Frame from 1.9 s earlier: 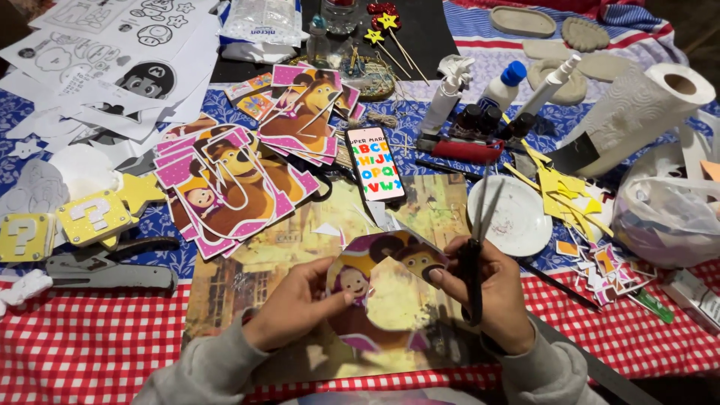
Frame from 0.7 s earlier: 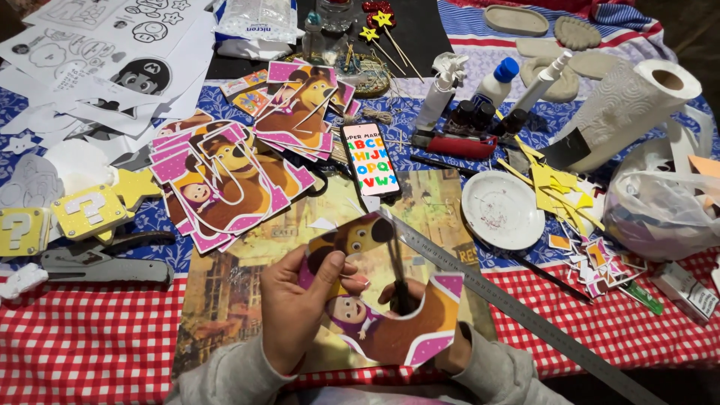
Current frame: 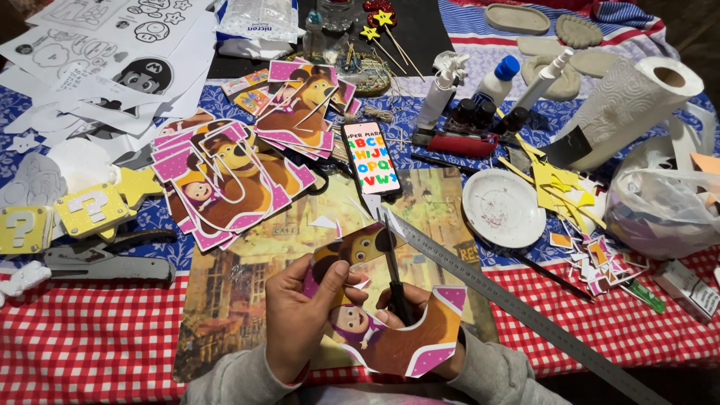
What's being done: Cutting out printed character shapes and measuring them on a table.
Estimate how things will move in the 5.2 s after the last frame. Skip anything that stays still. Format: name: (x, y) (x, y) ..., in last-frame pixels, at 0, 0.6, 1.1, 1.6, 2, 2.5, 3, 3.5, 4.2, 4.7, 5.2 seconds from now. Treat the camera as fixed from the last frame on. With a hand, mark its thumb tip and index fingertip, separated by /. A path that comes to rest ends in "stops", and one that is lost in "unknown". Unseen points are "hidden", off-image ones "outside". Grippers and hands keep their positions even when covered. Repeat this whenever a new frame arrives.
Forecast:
printed cartoon letter C: (357, 331) (355, 331) (339, 308) (320, 291) (339, 235) (269, 218) (278, 204) (281, 209) (282, 209) (282, 210) (250, 197)
black-handled scissors: (395, 281) (394, 282) (439, 262) (449, 252) (473, 242) (431, 275) (417, 299) (417, 300) (417, 297) (416, 297) (424, 295)
left hand: (342, 267)/(351, 265) (340, 267)/(350, 264) (319, 252)/(326, 248) (314, 232)/(321, 223) (358, 279)/(357, 253) (297, 249)/(299, 238) (297, 245)/(298, 226) (301, 253)/(301, 233) (302, 253)/(303, 234) (302, 253)/(304, 238) (291, 224)/(285, 219)
right hand: (377, 316)/(379, 310) (379, 313)/(385, 309) (418, 281)/(411, 276) (409, 288)/(419, 261) (425, 266)/(441, 246) (413, 306)/(415, 293) (423, 342)/(411, 314) (421, 345)/(413, 315) (421, 341)/(414, 314) (421, 339)/(415, 315) (426, 333)/(418, 312)

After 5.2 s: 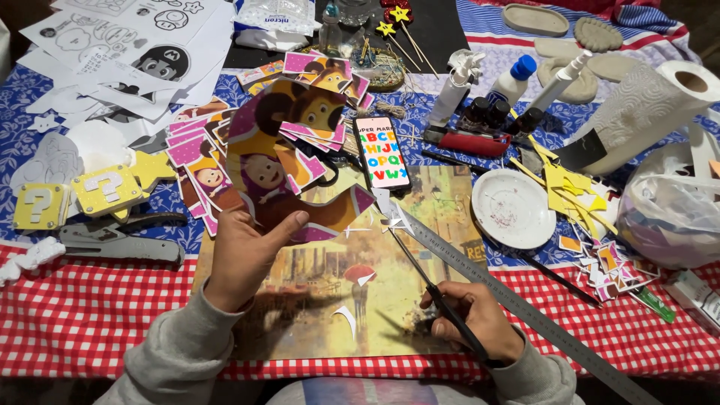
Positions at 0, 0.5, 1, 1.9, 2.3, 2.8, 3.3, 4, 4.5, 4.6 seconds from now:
printed cartoon letter C: (264, 183) (274, 189) (289, 200) (298, 214) (299, 216) (300, 219) (300, 221) (291, 211) (265, 124) (259, 117)
black-handled scissors: (432, 290) (430, 290) (428, 286) (421, 289) (418, 290) (416, 289) (416, 289) (433, 282) (450, 274) (449, 274)
left hand: (304, 212)/(298, 207) (308, 224)/(306, 218) (320, 238)/(321, 235) (327, 253)/(331, 243) (328, 252)/(331, 244) (331, 254)/(333, 250) (333, 255)/(333, 250) (320, 251)/(317, 254) (279, 167)/(281, 149) (281, 154)/(276, 139)
right hand: (433, 329)/(425, 307) (428, 328)/(423, 306) (426, 325)/(421, 303) (417, 328)/(415, 306) (414, 329)/(412, 310) (411, 328)/(407, 311) (407, 327)/(409, 313) (420, 318)/(422, 303) (439, 305)/(453, 280) (438, 306)/(454, 276)

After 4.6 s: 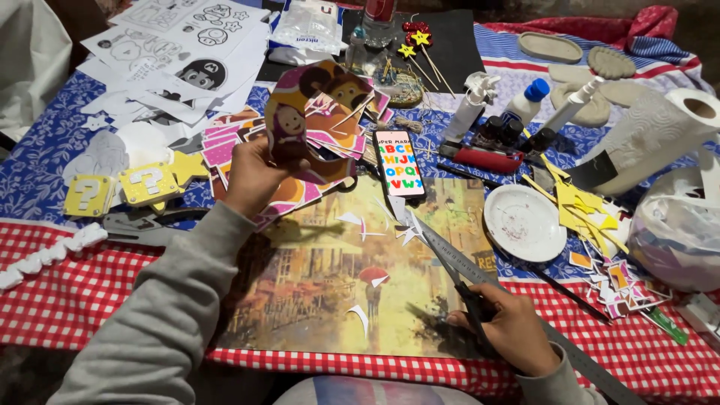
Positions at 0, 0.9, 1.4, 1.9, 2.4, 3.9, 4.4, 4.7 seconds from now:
printed cartoon letter C: (289, 130) (262, 95) (216, 117) (268, 183) (209, 244) (173, 225) stops
black-handled scissors: (461, 289) (460, 287) (458, 286) (452, 290) (448, 289) (489, 283) (490, 285) (498, 274)
left hand: (306, 166)/(303, 151) (267, 126)/(264, 125) (219, 147)/(223, 148) (268, 214)/(271, 215) (206, 276)/(212, 268) (295, 217)/(286, 202) (304, 215)/(292, 199) (305, 214)/(293, 200)
right hand: (450, 319)/(467, 292) (450, 318)/(465, 296) (450, 316)/(465, 293) (446, 320)/(459, 293) (441, 320)/(457, 296) (478, 312)/(497, 282) (513, 318)/(515, 278) (520, 312)/(530, 288)

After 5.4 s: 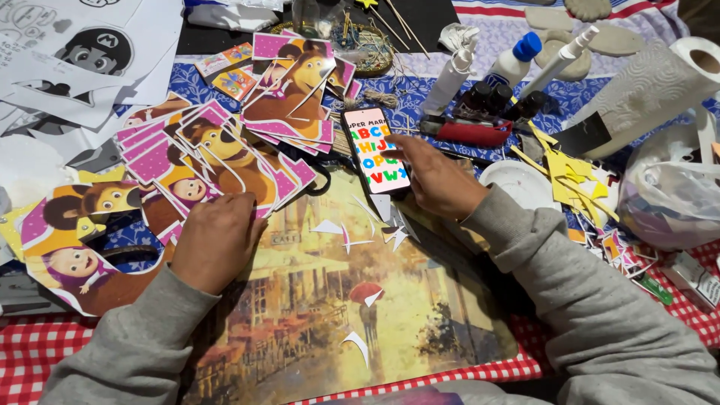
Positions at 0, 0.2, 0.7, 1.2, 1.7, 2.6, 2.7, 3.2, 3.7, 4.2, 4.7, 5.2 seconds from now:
bunch of white paper scraps: (356, 240) (356, 240) (356, 240) (356, 240) (356, 240) (380, 266) (380, 267) (386, 277) (356, 292) (357, 353) outside outside
left hand: (266, 221)/(248, 214) (265, 221)/(249, 213) (266, 222)/(247, 216) (268, 221)/(250, 212) (269, 222)/(250, 213) (372, 260)/(375, 211) (364, 275)/(372, 231) (375, 294)/(383, 256) outside (330, 379)/(343, 368) (385, 372)/(412, 373) (370, 372)/(374, 389)
right hand: (420, 174)/(391, 136) (417, 179)/(388, 141) (425, 175)/(400, 138) (407, 185)/(393, 158) (417, 173)/(405, 150) (397, 271)/(406, 219) (397, 277)/(403, 226) (404, 275)/(402, 228) (355, 287)/(340, 237) (365, 370)/(325, 328) outside outside

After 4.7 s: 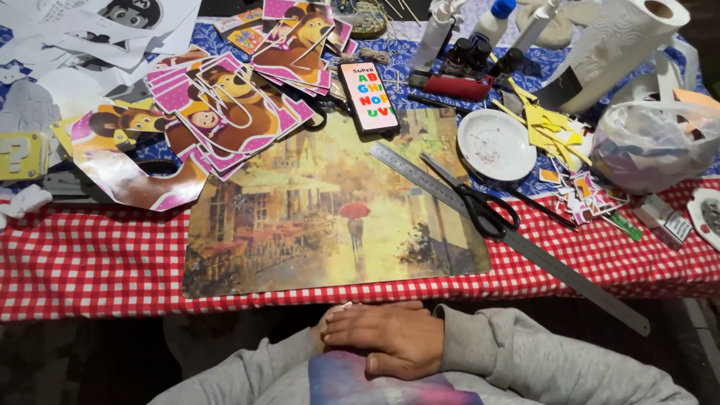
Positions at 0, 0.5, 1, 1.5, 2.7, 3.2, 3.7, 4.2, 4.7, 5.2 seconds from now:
printed cartoon letter U: (234, 116) (234, 116) (234, 116) (234, 116) (234, 116) (234, 116) (231, 113) (228, 107) (336, 216) (338, 214)
bunch of white paper scraps: (347, 305) (357, 335) (443, 250) hidden hidden hidden hidden hidden hidden hidden
left hand: (377, 297)/(402, 300) (364, 306)/(367, 318) (454, 191)/(445, 213) (653, 152)/(630, 167) (247, 170)/(245, 167) (261, 147)/(254, 106) (262, 149)/(255, 139) (256, 130)/(260, 111) (346, 287)/(349, 270) (359, 316)/(349, 294)
right hand: (365, 373)/(330, 339) (393, 300)/(387, 306) (515, 277)/(495, 286) (624, 278)/(604, 277) (410, 218)/(404, 209) (427, 233)/(420, 222) (455, 242)/(446, 232) (463, 250)/(454, 235) (469, 254)/(462, 240) (471, 252)/(469, 242)

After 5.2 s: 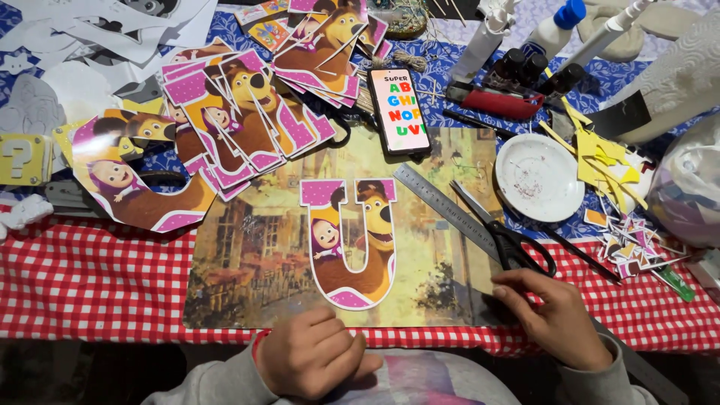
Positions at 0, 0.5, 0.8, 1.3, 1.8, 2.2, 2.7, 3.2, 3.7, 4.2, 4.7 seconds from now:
black-handled scissors: (497, 230) (497, 230) (496, 227) (497, 233) (501, 230) (507, 234) (522, 242) (523, 234) (523, 225) stops
long metal ruler: (495, 252) (495, 252) (495, 252) (495, 252) (495, 252) (495, 252) (495, 252) (495, 252) (495, 252) (523, 281) (495, 279)
left hand: (367, 361)/(358, 336) (381, 331)/(375, 272) (383, 329)/(387, 280) (353, 296)/(358, 275) (350, 306)/(359, 282) (351, 305)/(360, 281) (346, 304)/(349, 283) (352, 302)/(349, 282) (340, 298)/(340, 274) (347, 311)/(345, 276) (368, 339)/(371, 286)
right hand: (497, 292)/(496, 279) (528, 289)/(542, 268) (521, 278)/(538, 259) (522, 261)/(530, 245) (531, 257)/(542, 240) (543, 261)/(545, 243) (559, 274)/(561, 256) (554, 264)/(560, 250) (541, 291)/(562, 271) (543, 312)/(551, 292) (533, 315)/(523, 312)

